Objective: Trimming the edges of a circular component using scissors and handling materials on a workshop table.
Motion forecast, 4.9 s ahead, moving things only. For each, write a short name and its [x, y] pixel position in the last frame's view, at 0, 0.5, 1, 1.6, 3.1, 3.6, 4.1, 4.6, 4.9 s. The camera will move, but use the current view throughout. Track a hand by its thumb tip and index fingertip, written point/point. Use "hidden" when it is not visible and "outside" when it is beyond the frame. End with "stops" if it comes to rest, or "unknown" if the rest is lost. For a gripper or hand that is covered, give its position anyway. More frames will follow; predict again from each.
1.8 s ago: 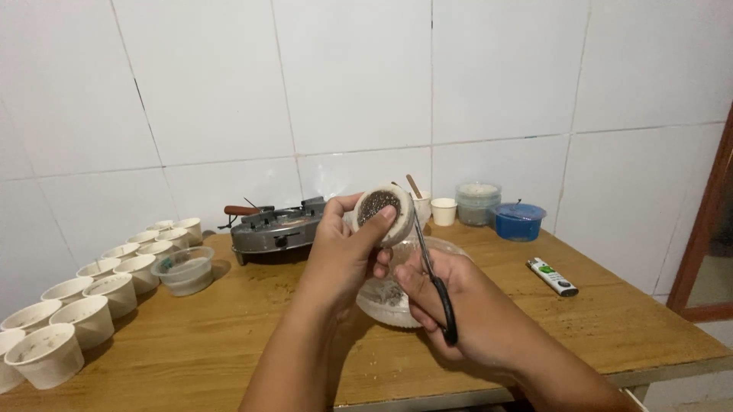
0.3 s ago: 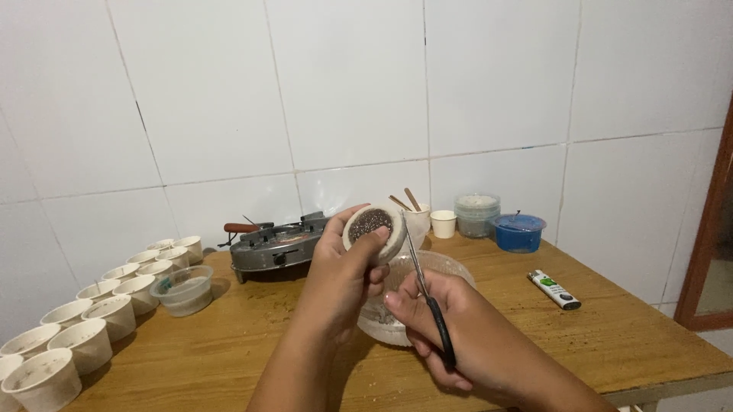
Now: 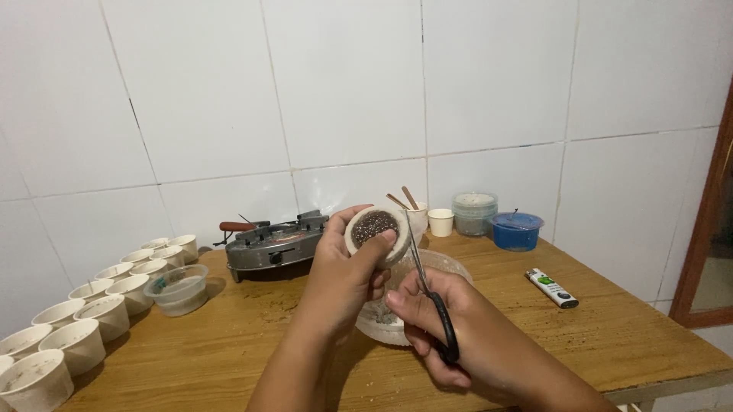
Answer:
left hand: [392, 236]/[379, 211] [386, 229]/[369, 211] [381, 226]/[360, 209] [387, 229]/[368, 213] [370, 227]/[362, 216] [382, 236]/[378, 216] [383, 236]/[375, 219] [385, 236]/[382, 219] [378, 232]/[370, 218]
right hand: [390, 291]/[405, 309] [388, 294]/[406, 317] [389, 296]/[405, 316] [392, 289]/[406, 310] [391, 308]/[401, 321] [412, 308]/[410, 312] [402, 306]/[405, 310] [397, 297]/[409, 309] [396, 302]/[407, 313]

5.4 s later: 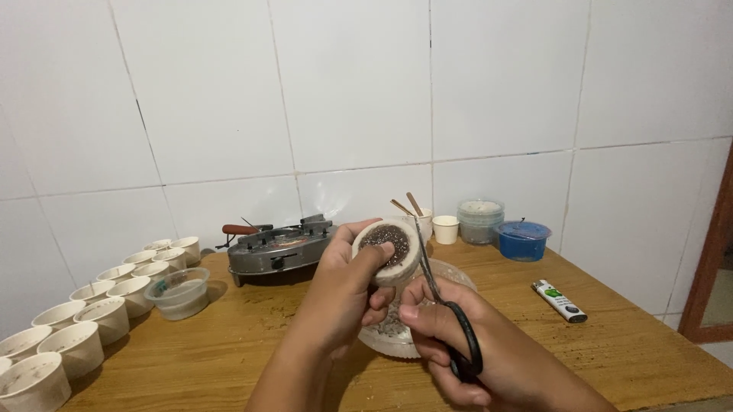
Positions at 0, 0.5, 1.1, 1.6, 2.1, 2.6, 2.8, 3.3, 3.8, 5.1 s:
round white disc with dark speckled center: [386, 250] [377, 244] [381, 246] [385, 249] [378, 245] [381, 246] [379, 241] [375, 229] [383, 239] [378, 239]
left hand: [390, 248]/[387, 231] [382, 242]/[375, 224] [389, 244]/[383, 227] [392, 248]/[387, 227] [386, 241]/[377, 226] [388, 241]/[385, 228] [384, 238]/[380, 222] [372, 233]/[367, 205] [384, 236]/[391, 220] [388, 235]/[382, 222]
right hand: [402, 304]/[410, 319] [394, 310]/[405, 324] [397, 306]/[406, 323] [402, 300]/[405, 317] [394, 304]/[403, 323] [396, 301]/[404, 320] [394, 304]/[400, 320] [396, 301]/[400, 318] [397, 297]/[400, 316] [389, 310]/[393, 319]

